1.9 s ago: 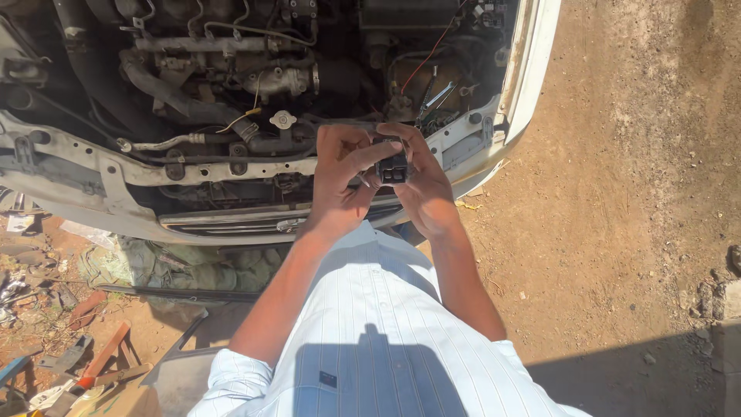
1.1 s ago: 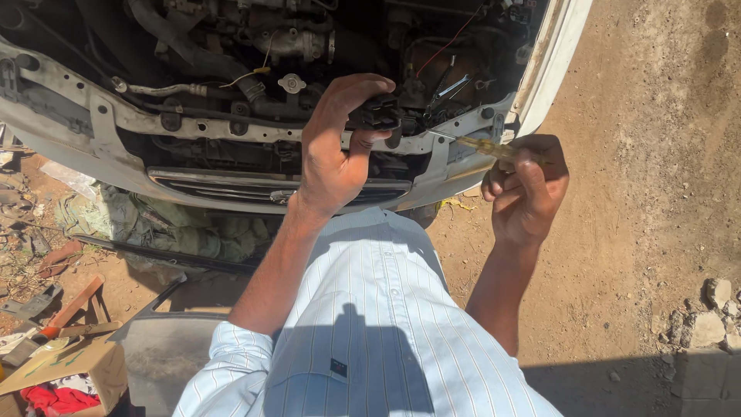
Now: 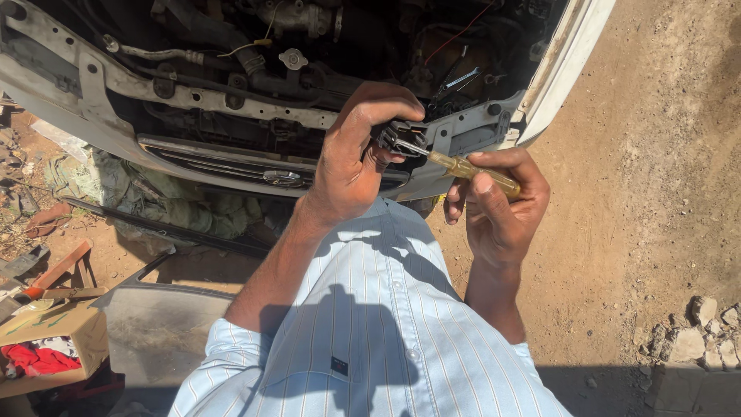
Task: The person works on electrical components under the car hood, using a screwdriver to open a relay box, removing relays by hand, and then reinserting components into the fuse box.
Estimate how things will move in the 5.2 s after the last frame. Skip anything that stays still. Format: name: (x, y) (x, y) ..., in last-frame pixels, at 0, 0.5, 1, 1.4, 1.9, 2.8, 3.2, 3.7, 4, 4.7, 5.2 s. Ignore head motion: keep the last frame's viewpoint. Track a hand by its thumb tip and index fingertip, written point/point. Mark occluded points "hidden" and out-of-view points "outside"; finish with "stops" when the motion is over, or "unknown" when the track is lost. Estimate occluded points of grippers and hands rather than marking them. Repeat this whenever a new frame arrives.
small black relay box: (399, 138) (401, 130) (381, 114) (390, 134) (382, 133) (356, 144) (337, 123) (356, 142) (368, 149) stops
yellow-handled screwdriver: (461, 168) (455, 164) (490, 175) (467, 162) (491, 176) (430, 185) (474, 190) (437, 192) (435, 192) (451, 194) (436, 191)
left hand: (382, 145)/(407, 116) (368, 150)/(410, 109) (389, 126)/(388, 83) (379, 140)/(411, 94) (371, 127)/(400, 108) (366, 111)/(369, 136) (324, 80)/(343, 118) (346, 97)/(360, 135) (364, 104)/(371, 139) (368, 104)/(376, 136) (368, 108)/(377, 139)
right hand: (485, 178)/(479, 162) (477, 173)/(465, 160) (508, 186)/(521, 175) (476, 180)/(487, 164) (502, 188)/(513, 173) (436, 200)/(443, 189) (483, 196)/(495, 198) (448, 203)/(464, 201) (444, 202)/(459, 199) (464, 200)/(475, 200) (445, 201)/(457, 198)

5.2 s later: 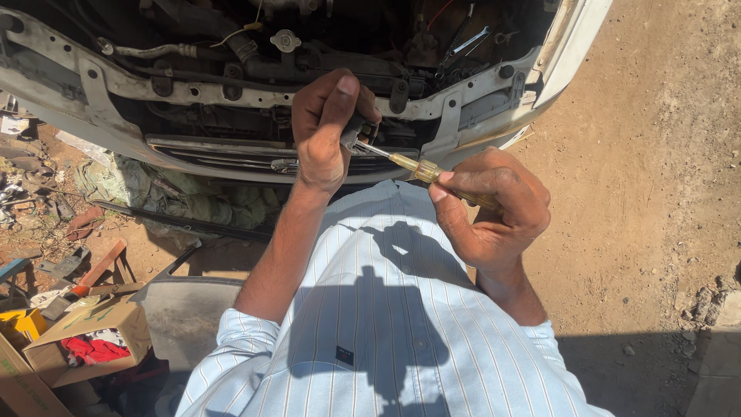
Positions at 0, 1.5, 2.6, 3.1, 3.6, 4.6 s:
small black relay box: (354, 132) (362, 142) (289, 63) hidden hidden (383, 124)
yellow-handled screwdriver: (427, 171) (430, 175) (455, 164) (483, 161) (495, 175) (468, 165)
left hand: (347, 86)/(364, 120) (353, 95)/(364, 130) (302, 32)/(298, 66) (325, 90)/(307, 82) (319, 96)/(309, 91) (370, 98)/(385, 110)
right hand: (438, 182)/(451, 178) (441, 189)/(449, 190) (467, 176)/(481, 174) (492, 169)/(504, 167) (500, 178)/(510, 181) (476, 173)/(488, 175)

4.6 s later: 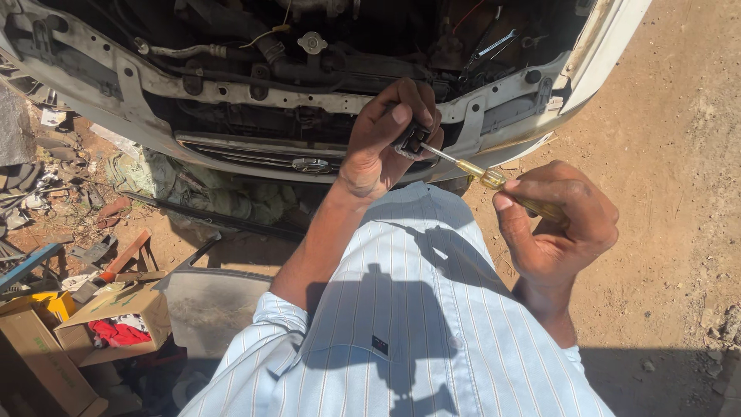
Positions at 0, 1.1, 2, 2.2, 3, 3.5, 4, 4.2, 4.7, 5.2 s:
small black relay box: (411, 138) (391, 125) (395, 121) (395, 120) (389, 119) (394, 126) (393, 123) (380, 117) (395, 133) (404, 138)
yellow-handled screwdriver: (493, 180) (487, 185) (480, 167) (477, 165) (486, 175) (475, 174) (474, 173) (489, 180) (474, 185) (476, 185)
left hand: (400, 112)/(413, 124) (413, 119)/(407, 125) (419, 113)/(411, 121) (418, 111)/(411, 121) (407, 107)/(402, 119) (413, 112)/(406, 124) (407, 108)/(404, 122) (394, 100)/(394, 114) (395, 115)/(403, 126) (406, 118)/(411, 130)
right hand: (502, 188)/(514, 191) (497, 194)/(506, 194) (490, 182)/(494, 183) (486, 181)/(491, 177) (498, 190)/(501, 191) (485, 191)/(489, 189) (485, 192)/(490, 192) (502, 192)/(509, 194) (488, 194)/(494, 198) (486, 196)/(495, 197)

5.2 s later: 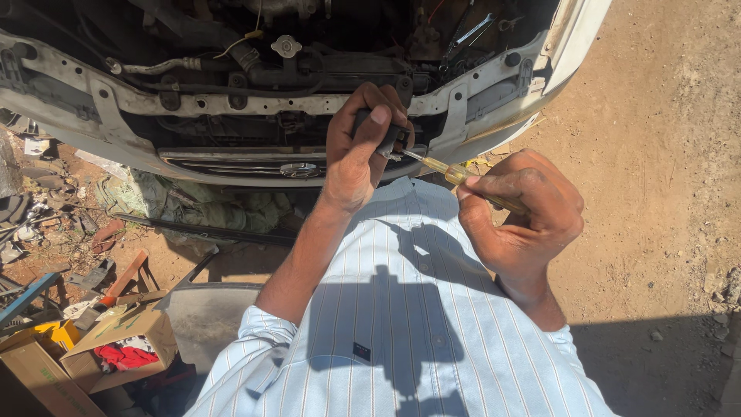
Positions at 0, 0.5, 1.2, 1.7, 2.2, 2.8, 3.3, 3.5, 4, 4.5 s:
small black relay box: (382, 134) (418, 150) (424, 162) (427, 163) (422, 165) (431, 164) (425, 159) stops
yellow-handled screwdriver: (459, 175) (499, 195) (537, 190) (524, 189) (507, 190) (525, 195) (524, 184) (523, 190) (512, 189) (513, 174)
left hand: (381, 113)/(389, 125) (409, 113)/(425, 139) (411, 116)/(432, 159) (414, 116)/(433, 161) (411, 115)/(429, 160) (417, 116)/(439, 159) (411, 109)/(431, 155) (413, 109)/(434, 151) (413, 108)/(430, 149) (412, 109)/(426, 148)
right hand: (470, 186)/(479, 186) (504, 195)/(531, 186) (562, 184)/(580, 181) (539, 201)/(557, 178) (503, 196)/(537, 176) (555, 211)/(564, 187) (540, 190)/(557, 174) (533, 189)/(554, 186) (514, 191)/(541, 187) (538, 193)/(543, 164)

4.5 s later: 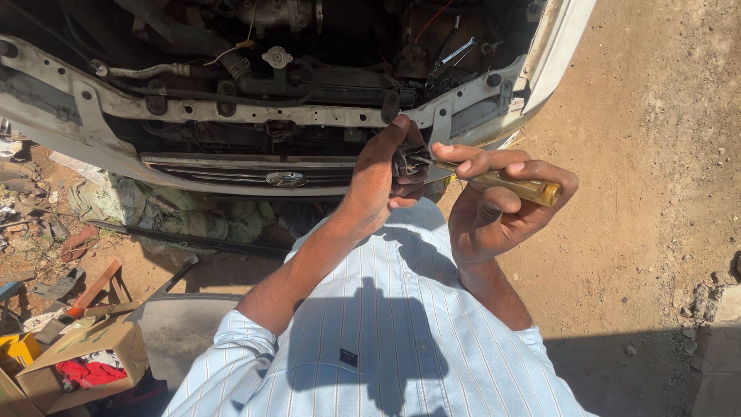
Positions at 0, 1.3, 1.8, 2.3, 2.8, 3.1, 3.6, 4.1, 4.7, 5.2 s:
small black relay box: (410, 161) (403, 150) (403, 148) (406, 154) (405, 154) (403, 151) (402, 148) (398, 142) (353, 101) (433, 204)
yellow-handled screwdriver: (493, 181) (496, 177) (484, 181) (479, 193) (470, 196) (467, 186) (476, 175) (474, 139) (535, 131) (504, 244)
left hand: (399, 118)/(412, 156) (392, 109)/(405, 149) (393, 106)/(404, 145) (395, 111)/(409, 149) (398, 110)/(413, 147) (398, 112)/(413, 144) (393, 109)/(407, 148) (390, 100)/(399, 136) (318, 82)/(357, 79) (383, 186)/(448, 174)
right hand: (517, 198)/(521, 172) (518, 199)/(521, 172) (493, 175)/(508, 174) (479, 190)/(499, 190) (473, 223)/(494, 193) (468, 205)/(488, 186) (478, 174)/(501, 172) (471, 161)/(485, 130) (513, 129)/(516, 116) (439, 235)/(463, 189)

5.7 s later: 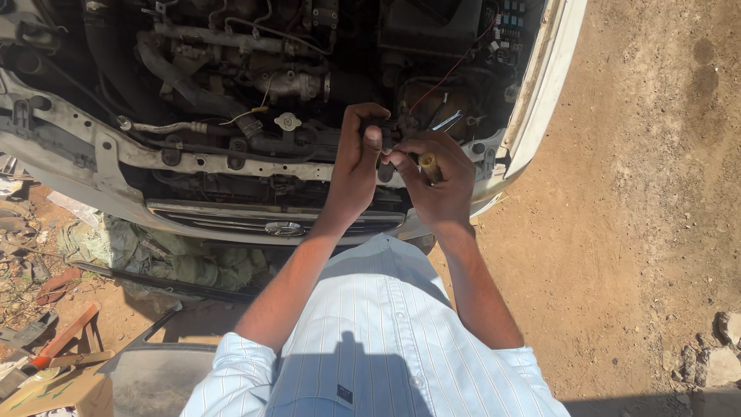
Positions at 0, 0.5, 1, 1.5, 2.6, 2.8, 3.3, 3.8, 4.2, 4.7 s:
small black relay box: (381, 137) (378, 127) (360, 109) (355, 146) (361, 154) (357, 155) (349, 146) (356, 163) (375, 158) (393, 164)
yellow-handled screwdriver: (430, 168) (424, 148) (410, 110) (397, 142) (383, 146) (374, 152) (372, 143) (382, 140) (389, 147) (381, 157)
left hand: (374, 126)/(387, 114) (381, 126)/(378, 108) (364, 101)/(360, 95) (365, 140)/(356, 134) (366, 147)/(362, 147) (364, 147)/(360, 148) (351, 140)/(345, 137) (353, 143)/(359, 144) (374, 152)/(378, 145) (380, 145)/(386, 151)
right hand: (391, 153)/(400, 143) (392, 142)/(389, 139) (375, 111)/(375, 110) (372, 147)/(373, 146) (369, 152)/(373, 156) (369, 153)/(374, 150) (356, 151)/(360, 139) (380, 153)/(379, 140) (384, 146)/(381, 153) (427, 157)/(409, 163)

